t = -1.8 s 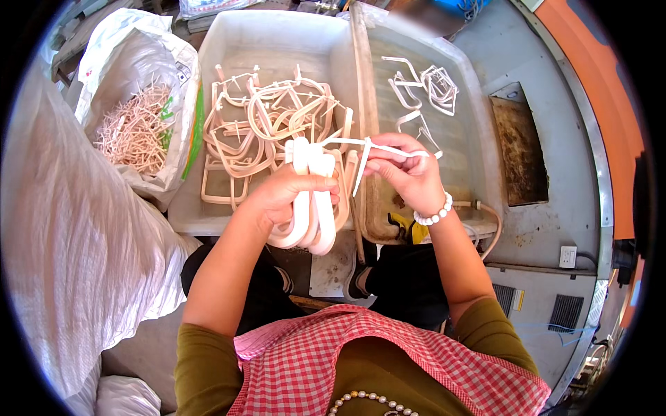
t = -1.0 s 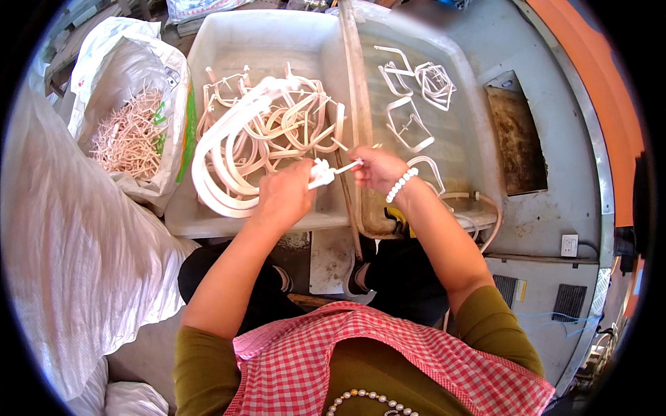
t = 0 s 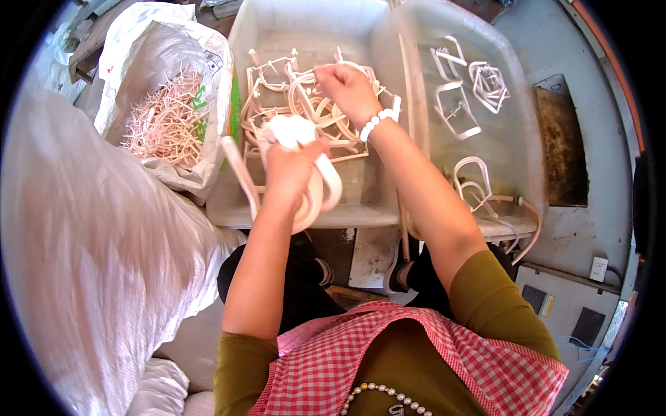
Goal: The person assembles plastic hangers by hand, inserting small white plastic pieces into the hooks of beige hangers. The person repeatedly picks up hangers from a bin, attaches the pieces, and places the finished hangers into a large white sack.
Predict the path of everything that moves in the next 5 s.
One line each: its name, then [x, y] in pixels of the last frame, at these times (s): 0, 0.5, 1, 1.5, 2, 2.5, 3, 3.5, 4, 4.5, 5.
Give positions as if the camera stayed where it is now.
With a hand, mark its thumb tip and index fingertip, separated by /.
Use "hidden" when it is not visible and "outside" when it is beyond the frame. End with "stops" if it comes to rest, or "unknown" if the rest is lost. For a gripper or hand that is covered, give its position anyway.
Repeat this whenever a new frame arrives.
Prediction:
bundle of beige plastic hangers: [297, 172] [265, 153] [259, 162] [317, 182] [334, 187] [359, 205] [329, 176] [306, 161] [344, 168] [345, 195] [354, 213]
beige plastic hanger: hidden [299, 183] [317, 173] [379, 178] [389, 174] [429, 120] [415, 134] [419, 125] [406, 144] [399, 202] [439, 215]
left hand: [324, 144]/[319, 137] [271, 116]/[257, 113] [267, 121]/[259, 118] [341, 150]/[339, 145] [353, 165]/[357, 155] [382, 219]/[383, 196] [326, 147]/[330, 128] [283, 141]/[292, 117] [307, 139]/[333, 115] [345, 186]/[348, 159] [327, 215]/[354, 181]
right hand: [317, 75]/[315, 76] [291, 168]/[291, 157] [332, 182]/[338, 177] [386, 192]/[395, 183] [402, 173]/[405, 180] [444, 142]/[448, 140] [429, 163]/[437, 148] [420, 152]/[430, 137] [379, 215]/[381, 198] [425, 197]/[419, 175] [407, 200]/[387, 176]

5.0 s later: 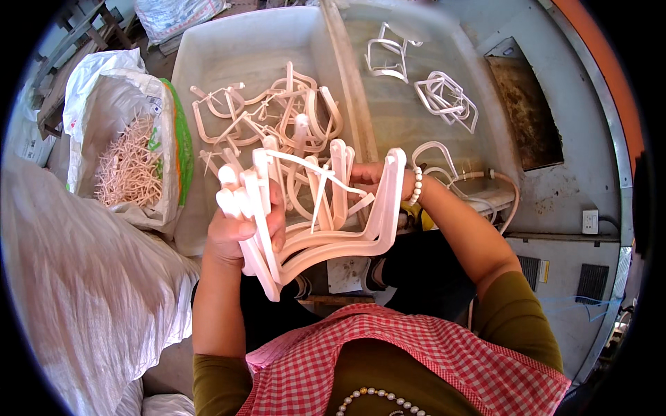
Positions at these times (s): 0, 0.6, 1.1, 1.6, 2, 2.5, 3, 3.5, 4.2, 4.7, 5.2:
bundle of beige plastic hangers: [291, 224] [278, 218] [269, 198] [280, 204] [241, 194] [295, 188] [303, 197] [290, 211] [296, 203] [317, 202] [320, 207]
beige plastic hanger: [383, 208] [359, 167] [400, 102] [368, 126] [433, 107] [318, 178] hidden hidden hidden hidden hidden
small white plastic piece: [321, 175] [281, 115] [298, 116] [310, 99] [342, 117] [336, 121] [328, 126] [310, 209] hidden hidden hidden
left hand: [247, 229]/[276, 193] [201, 211]/[232, 174] [278, 175]/[273, 158] [297, 180]/[295, 165] [242, 165]/[237, 151] [296, 169]/[291, 149] [321, 197]/[315, 170] [308, 183]/[303, 167] [298, 161]/[301, 155] [316, 179]/[316, 167] [330, 195]/[327, 172]
right hand: [351, 200]/[329, 181] [369, 147]/[356, 146] [370, 133]/[369, 124] [372, 105]/[359, 100] [395, 136]/[395, 121] [309, 173]/[302, 154] [346, 112]/[320, 129] [289, 226]/[282, 218] [296, 190]/[305, 162] [329, 203]/[314, 180] [329, 199]/[321, 186]

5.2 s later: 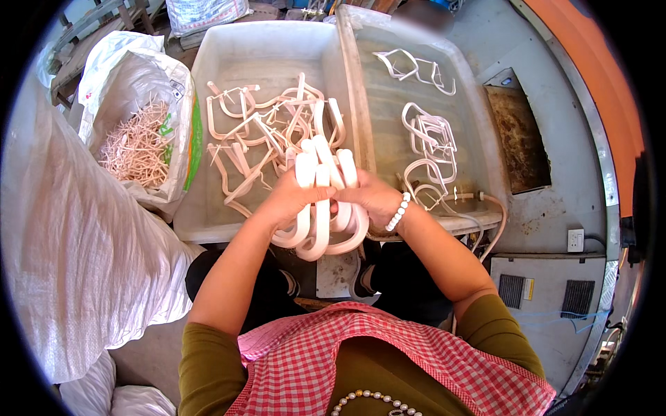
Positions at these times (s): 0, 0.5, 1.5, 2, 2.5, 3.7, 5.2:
bundle of beige plastic hangers: [323, 200] [291, 190] [291, 264] [338, 274] [336, 286] [297, 274] [295, 288]
left hand: [333, 189]/[331, 170] [275, 143]/[280, 144] [266, 209]/[280, 213] [310, 306]/[361, 281] [326, 322]/[363, 273] [285, 248]/[308, 235] [263, 267]/[304, 217]
right hand: [332, 193]/[325, 181] [361, 214]/[358, 209] [399, 243]/[396, 237] [369, 253]/[350, 248] [353, 271]/[328, 261] [321, 331]/[313, 333] [342, 322]/[325, 320]

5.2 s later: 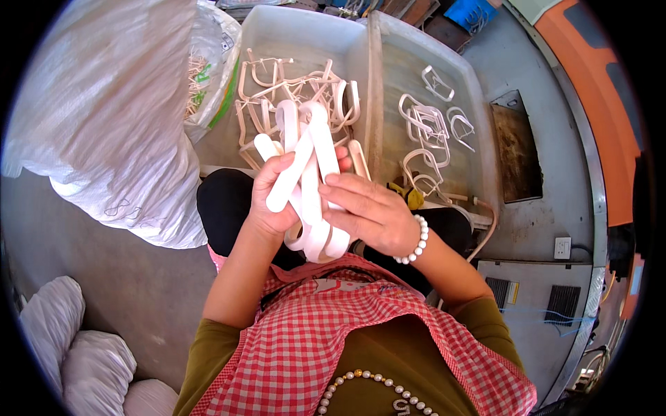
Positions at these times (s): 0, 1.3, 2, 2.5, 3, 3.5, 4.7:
bundle of beige plastic hangers: [309, 179] [354, 183] hidden hidden hidden hidden hidden
large white woven sack: [114, 125] [114, 125] [114, 125] [114, 125] [109, 117] [107, 121] [87, 105]
left hand: [288, 152]/[326, 129] [380, 236]/[402, 206] unknown
right hand: [345, 222]/[332, 209] [415, 147]/[389, 111] [395, 106]/[389, 92] outside outside outside unknown

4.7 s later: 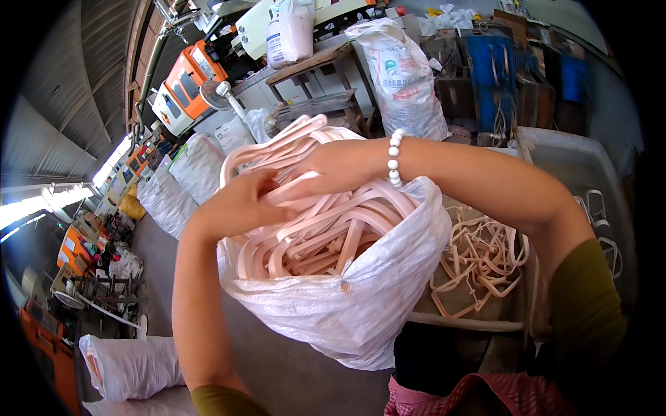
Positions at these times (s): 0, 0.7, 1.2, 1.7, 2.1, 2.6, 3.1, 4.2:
bundle of beige plastic hangers: [281, 166] [273, 177] [272, 177] [266, 182] [281, 182] [281, 182] hidden hidden
large white woven sack: [333, 276] [334, 277] [330, 272] [320, 272] [325, 264] [321, 259] stops
left hand: [288, 207]/[280, 176] [219, 197]/[223, 204] [205, 168]/[208, 175] [198, 166]/[197, 171] [200, 164]/[197, 166] [228, 154]/[222, 155] [228, 159]/[230, 139] [485, 290]/[477, 292]
right hand: [295, 195]/[297, 186] [316, 208]/[306, 192] [327, 211]/[313, 194] [305, 196]/[301, 190] [352, 147]/[360, 131] [356, 131]/[361, 134] [393, 126]/[404, 142] [443, 283]/[443, 285]

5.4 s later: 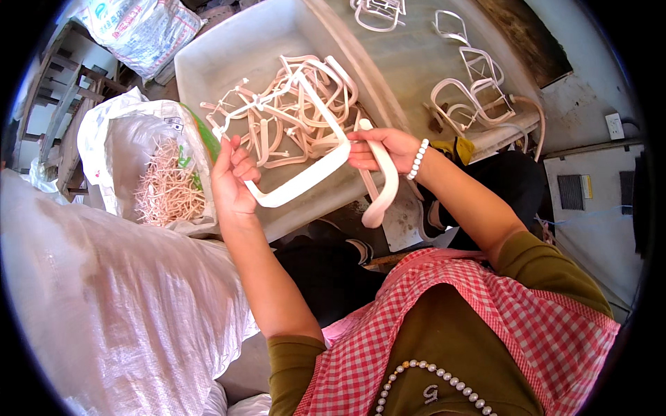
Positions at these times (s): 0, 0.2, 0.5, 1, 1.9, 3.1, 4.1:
small bunch of beige plastic hangers: [317, 166] [334, 172] [346, 142] [373, 178] [316, 211] [311, 179] [291, 176]
beige plastic hanger: hidden hidden hidden hidden [293, 132] [334, 181] hidden
small white plastic piece: [255, 104] [301, 105] [294, 72] [297, 106] [303, 169] [270, 146] [325, 220]
left hand: [223, 141]/[238, 138] [257, 132]/[277, 132] [269, 127]/[288, 133] [339, 149]/[358, 174] [325, 197]/[330, 218] [312, 142]/[315, 141] [331, 160]/[334, 154]
right hand: [360, 131]/[346, 138] [361, 111]/[339, 119] [350, 55]/[331, 69] [347, 164]/[345, 164] [330, 151]/[322, 141] [329, 137]/[322, 140] [322, 207]/[312, 203]

